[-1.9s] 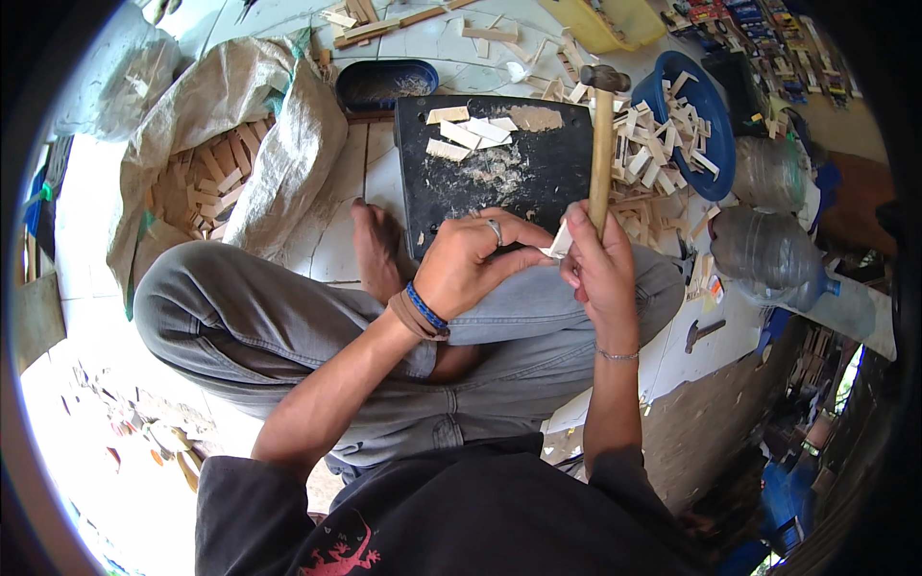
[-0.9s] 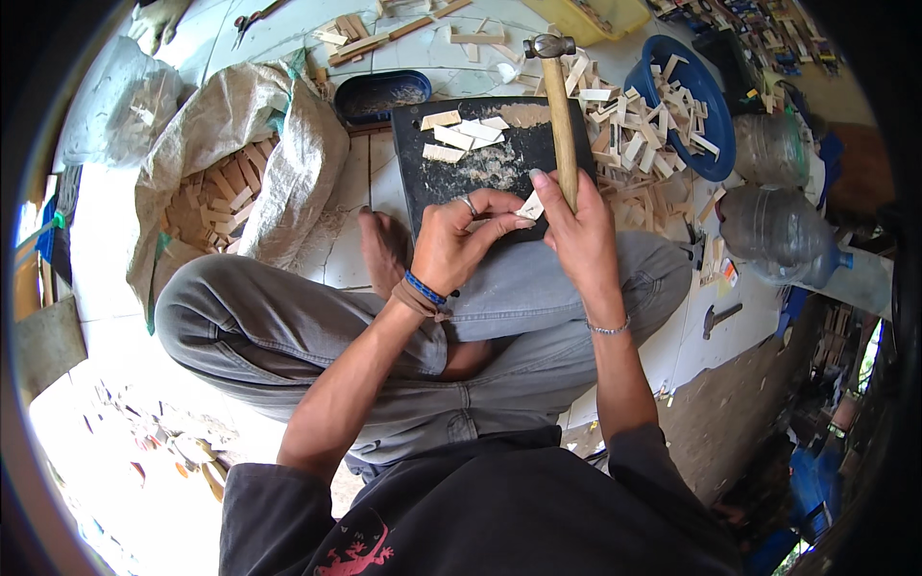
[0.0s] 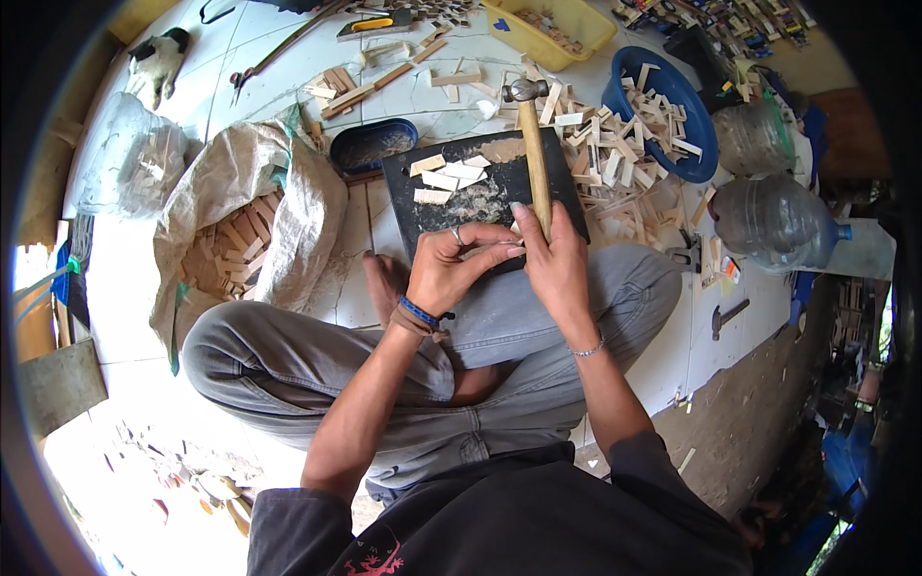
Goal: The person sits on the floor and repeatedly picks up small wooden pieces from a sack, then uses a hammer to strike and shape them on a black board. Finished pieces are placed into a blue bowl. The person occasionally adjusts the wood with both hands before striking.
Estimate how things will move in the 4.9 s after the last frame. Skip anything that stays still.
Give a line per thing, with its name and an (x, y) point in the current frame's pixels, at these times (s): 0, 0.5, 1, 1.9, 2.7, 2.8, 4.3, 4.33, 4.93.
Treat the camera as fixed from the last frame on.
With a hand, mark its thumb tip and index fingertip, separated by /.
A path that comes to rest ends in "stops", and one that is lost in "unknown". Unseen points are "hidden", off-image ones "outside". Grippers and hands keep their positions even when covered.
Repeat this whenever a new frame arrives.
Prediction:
wooden-handled hammer: (536, 164) (577, 260) (568, 276) (578, 265) (627, 271) (586, 280) (541, 193) (541, 193) (534, 187)
L-shaped wooden strip assembly: (513, 236) (521, 229) (515, 232) (514, 236) (517, 239) (518, 238) (487, 233) (487, 233) (498, 251)
left hand: (510, 250)/(510, 240) (513, 250)/(512, 240) (512, 250)/(513, 242) (510, 253)/(503, 222) (513, 256)/(499, 236) (512, 256)/(498, 234) (482, 234)/(487, 208) (481, 234)/(486, 207) (486, 250)/(500, 233)
right hand: (518, 209)/(525, 219) (595, 318)/(601, 266) (591, 330)/(591, 283) (592, 318)/(600, 267) (602, 330)/(613, 285) (601, 331)/(608, 287) (553, 236)/(564, 206) (553, 234)/(563, 205) (528, 250)/(515, 212)

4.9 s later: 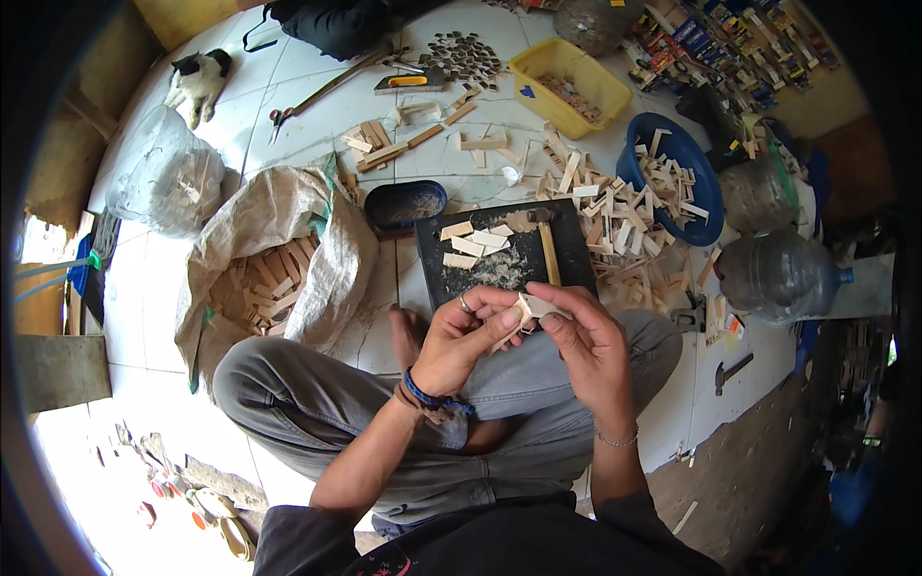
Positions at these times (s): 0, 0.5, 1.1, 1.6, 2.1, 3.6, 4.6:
L-shaped wooden strip assembly: (519, 317) (529, 328) (517, 326) (496, 291) (448, 277) (458, 286) (462, 268)
short pale wooden slat: (488, 239) (488, 239) (488, 239) (488, 239) (488, 239) (491, 234) (489, 281)
left hand: (508, 315)/(521, 300) (508, 332)/(517, 316) (513, 310)/(517, 277) (490, 309)/(493, 263) (450, 267)/(439, 244) (452, 295)/(448, 274) (473, 285)/(487, 272)
right hand: (544, 317)/(535, 283) (538, 342)/(536, 304) (548, 318)/(547, 292) (525, 277)/(517, 291) (515, 278)/(516, 271) (504, 248)/(511, 231) (511, 285)/(516, 281)

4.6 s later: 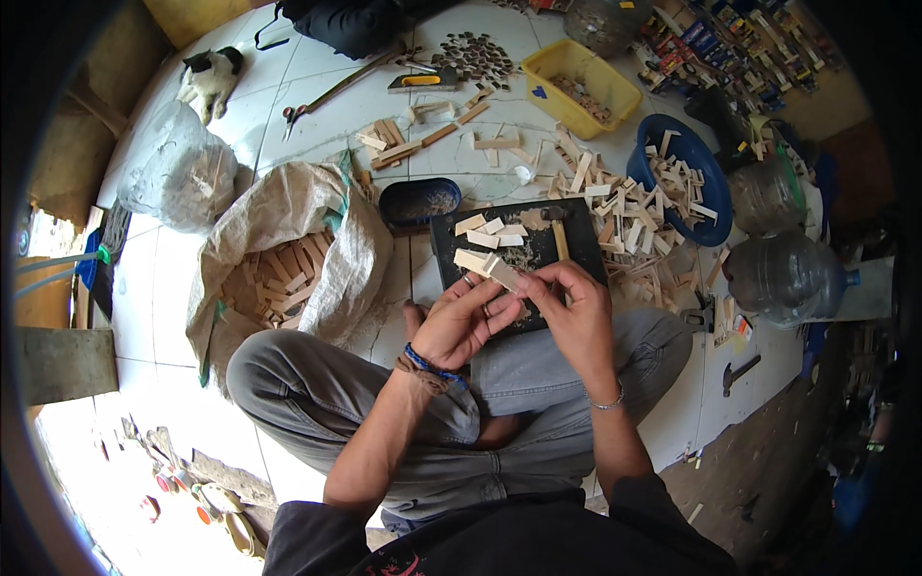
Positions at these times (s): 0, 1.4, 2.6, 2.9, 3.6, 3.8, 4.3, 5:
L-shaped wooden strip assembly: (477, 264) (476, 274) (498, 285) (510, 304) (519, 347) (515, 323) (522, 304) (527, 310)
short pale wooden slat: (506, 275) (503, 281) (545, 278) (560, 281) (550, 308) (546, 294) (559, 289) (541, 304)
left hand: (488, 280)/(502, 269) (505, 280)/(507, 276) (504, 288)/(493, 247) (511, 299)/(510, 279) (510, 304)/(527, 294) (508, 297)/(516, 280) (530, 322)/(532, 283) (542, 328)/(544, 290)
right hand: (526, 280)/(530, 276) (524, 285)/(531, 271) (542, 281)/(535, 287) (548, 290)/(546, 284) (544, 313)/(545, 304) (558, 301)/(548, 297) (560, 286)/(552, 298) (557, 291)/(552, 304)

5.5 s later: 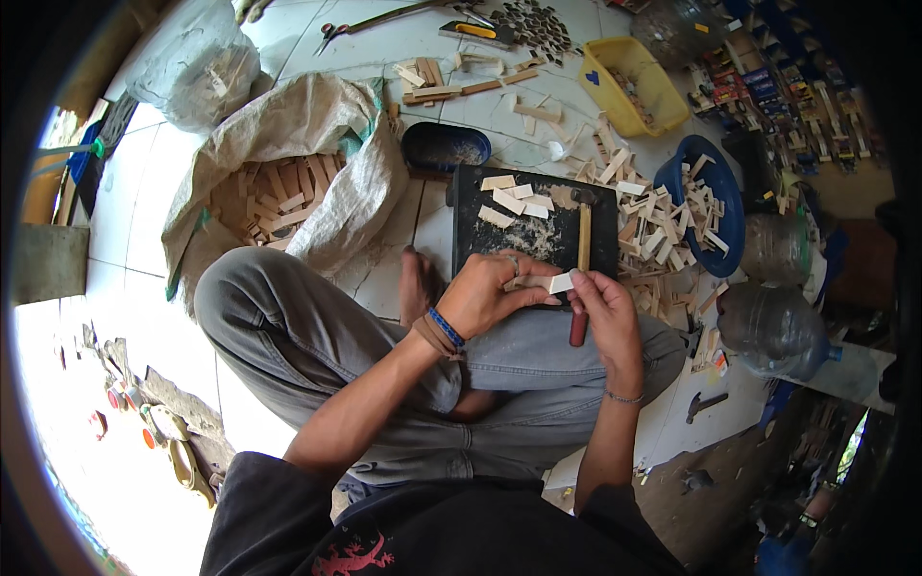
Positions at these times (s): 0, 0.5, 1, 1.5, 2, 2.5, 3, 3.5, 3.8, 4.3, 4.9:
right hand: (575, 273)/(563, 286) (578, 275)/(565, 285) (578, 273)/(566, 283) (579, 275)/(571, 274) (590, 286)/(582, 265) (572, 284)/(572, 276) stops

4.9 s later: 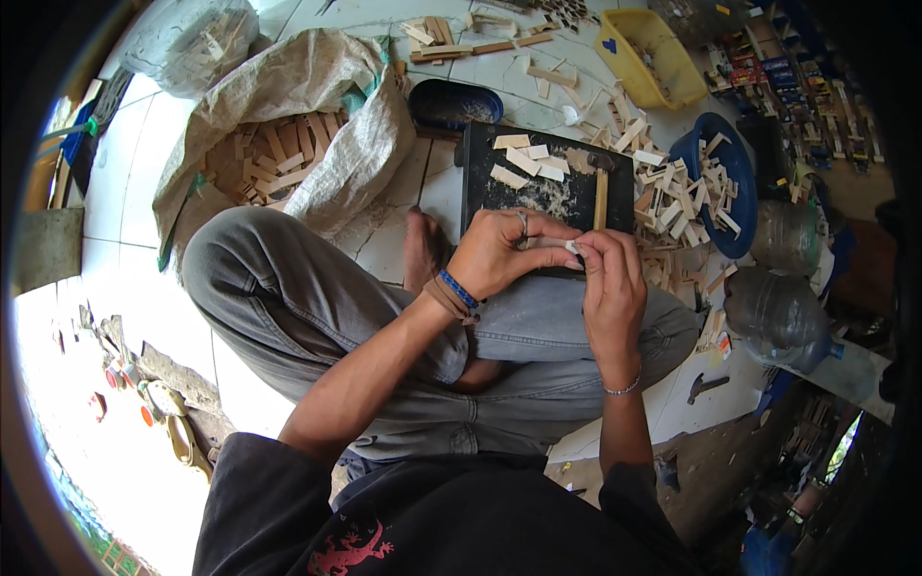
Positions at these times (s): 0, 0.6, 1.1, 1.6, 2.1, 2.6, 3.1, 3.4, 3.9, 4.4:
L-shaped wooden strip assembly: (549, 243) (546, 246) (539, 238) (522, 243) (530, 254) (545, 245) stops
short pale wooden slat: (573, 246) (561, 234) (551, 224) (540, 224) (550, 236) (572, 247) stops
left hand: (568, 262)/(571, 235) (555, 260)/(561, 239) (526, 241)/(531, 216) (512, 244)/(520, 216) (524, 263)/(534, 228) (544, 259)/(552, 236) (554, 266)/(563, 237) (557, 268)/(564, 234) (550, 261)/(552, 234) (550, 258)/(554, 233)
right hand: (587, 247)/(590, 238) (574, 261)/(576, 243) (551, 258)/(569, 236) (562, 235)/(545, 239) (563, 230)/(547, 237) (578, 236)/(556, 247) stops

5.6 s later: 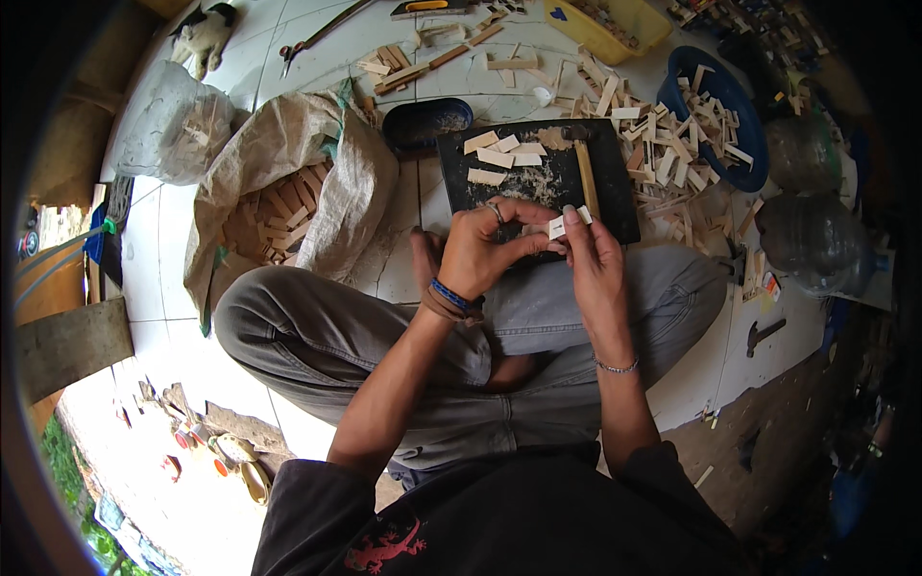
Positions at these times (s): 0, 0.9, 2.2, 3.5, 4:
wooden-handled hammer: (588, 181) (588, 181) (588, 181) (650, 240) (620, 270)

